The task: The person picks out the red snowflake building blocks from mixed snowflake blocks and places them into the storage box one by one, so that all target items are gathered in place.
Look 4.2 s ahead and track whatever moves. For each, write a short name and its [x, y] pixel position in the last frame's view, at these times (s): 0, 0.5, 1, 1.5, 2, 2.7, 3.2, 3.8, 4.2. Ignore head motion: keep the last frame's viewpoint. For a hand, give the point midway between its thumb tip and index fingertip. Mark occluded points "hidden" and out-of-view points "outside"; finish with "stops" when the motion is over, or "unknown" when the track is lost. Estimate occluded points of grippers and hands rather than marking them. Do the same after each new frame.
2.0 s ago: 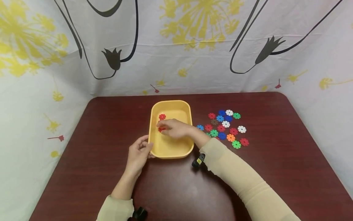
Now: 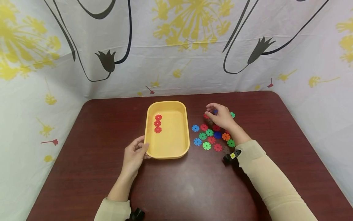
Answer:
red snowflake block: [206, 116] [206, 115] [206, 115] [207, 115] [207, 116] [199, 113] [190, 114] [182, 117] [177, 116]
right hand: [209, 110] [209, 114] [209, 116] [209, 115] [208, 117] [201, 114] [192, 116] [183, 119] [179, 118]

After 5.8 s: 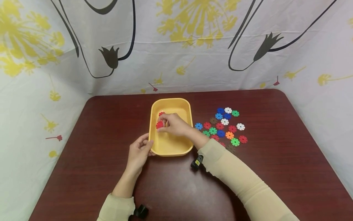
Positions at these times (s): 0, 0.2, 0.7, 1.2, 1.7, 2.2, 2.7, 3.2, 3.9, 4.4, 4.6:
red snowflake block: [160, 125] [161, 129] [161, 134] stops
right hand: [161, 127] [162, 132] [164, 135] [162, 129] [172, 120] [192, 112] [203, 115] [209, 121] [211, 127] [209, 125] [209, 126]

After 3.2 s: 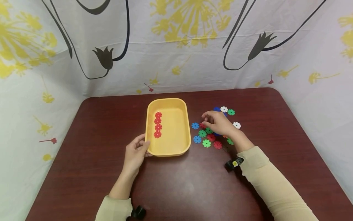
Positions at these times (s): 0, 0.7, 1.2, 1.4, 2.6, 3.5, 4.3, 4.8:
red snowflake block: [203, 125] [203, 124] [204, 123] [204, 123] [182, 120] [163, 129] [160, 142] [157, 142]
right hand: [205, 121] [207, 126] [206, 125] [205, 125] [183, 121] [164, 131] [161, 144] [159, 142]

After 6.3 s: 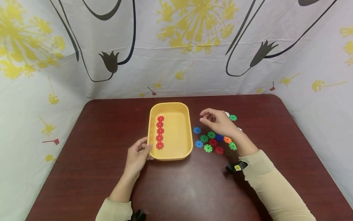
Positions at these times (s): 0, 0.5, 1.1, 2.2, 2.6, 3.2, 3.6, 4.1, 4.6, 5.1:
red snowflake block: [218, 130] [218, 130] [218, 130] [217, 128] [218, 128] [214, 120] [205, 116] [198, 114] [192, 113] [186, 111]
right hand: [203, 119] [214, 122] [221, 130] [221, 129] [219, 129] [216, 122] [207, 118] [200, 115] [193, 115] [188, 112]

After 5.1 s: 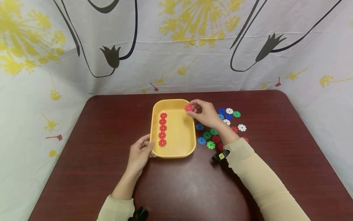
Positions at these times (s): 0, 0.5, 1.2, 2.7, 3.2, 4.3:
red snowflake block: [189, 108] [182, 107] [172, 108] [171, 116] stops
right hand: [190, 109] [182, 108] [174, 109] [172, 109] [181, 106] [210, 115]

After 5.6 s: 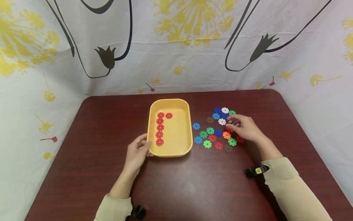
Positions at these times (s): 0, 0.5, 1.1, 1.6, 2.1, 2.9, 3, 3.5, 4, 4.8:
red snowflake block: [229, 129] [229, 129] [229, 129] [228, 129] [228, 129] [230, 127] [230, 127] [227, 120] [214, 113] [187, 115]
right hand: [230, 123] [234, 129] [234, 130] [232, 131] [232, 130] [231, 129] [232, 128] [228, 121] [216, 115] [188, 117]

